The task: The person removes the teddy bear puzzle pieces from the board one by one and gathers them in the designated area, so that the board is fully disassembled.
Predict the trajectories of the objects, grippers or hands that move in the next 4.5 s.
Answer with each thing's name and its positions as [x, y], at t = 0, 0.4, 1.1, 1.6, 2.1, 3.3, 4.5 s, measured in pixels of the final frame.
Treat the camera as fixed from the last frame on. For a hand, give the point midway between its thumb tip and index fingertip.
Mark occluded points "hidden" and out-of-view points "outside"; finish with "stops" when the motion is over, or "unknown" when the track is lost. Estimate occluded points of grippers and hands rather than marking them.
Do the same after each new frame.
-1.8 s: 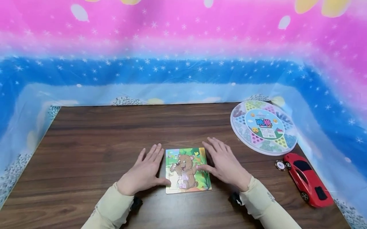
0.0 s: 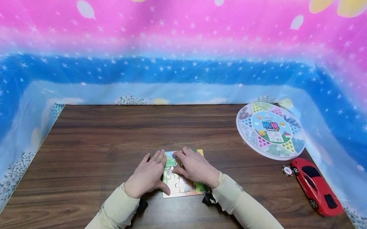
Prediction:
green and blue corner puzzle piece: [171, 161] [171, 161] [171, 161] [171, 161] [171, 160] [189, 151] [224, 155]
right hand: [170, 160] [170, 159] [169, 160] [169, 160] [169, 160] [185, 150] [220, 149]

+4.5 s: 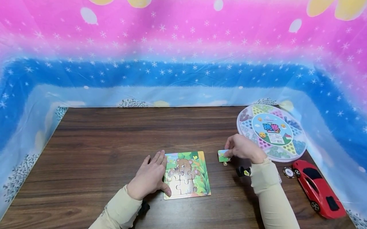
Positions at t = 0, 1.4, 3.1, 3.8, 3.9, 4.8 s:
right hand: [220, 151] [214, 152] [195, 149] [186, 155] [186, 156] [186, 159]

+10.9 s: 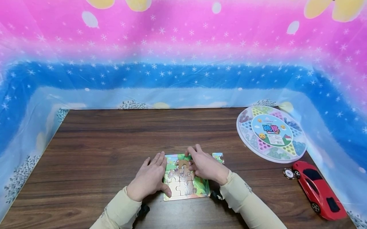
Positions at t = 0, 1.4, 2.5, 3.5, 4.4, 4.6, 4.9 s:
bear head puzzle piece: [184, 161] [224, 152] [231, 157] stops
right hand: [185, 160] [222, 147] [227, 151] [226, 152] [194, 158] [191, 159] [191, 160]

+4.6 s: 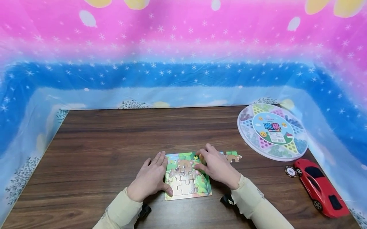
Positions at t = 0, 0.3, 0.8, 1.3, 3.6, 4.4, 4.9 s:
green corner puzzle piece with yellow butterfly: [196, 160] [196, 160] [196, 160] [197, 159] [246, 155] stops
right hand: [191, 158] [192, 160] [193, 160] [193, 159] [241, 149] [240, 147] [238, 142]

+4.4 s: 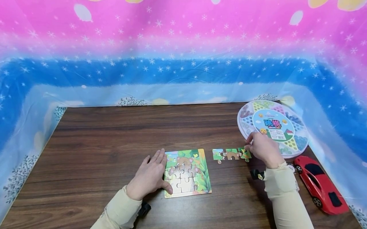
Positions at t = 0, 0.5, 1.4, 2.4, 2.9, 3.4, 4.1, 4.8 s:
right hand: [240, 145] [238, 139] [204, 149] [192, 158] [187, 162] [182, 163] [180, 164] [178, 166]

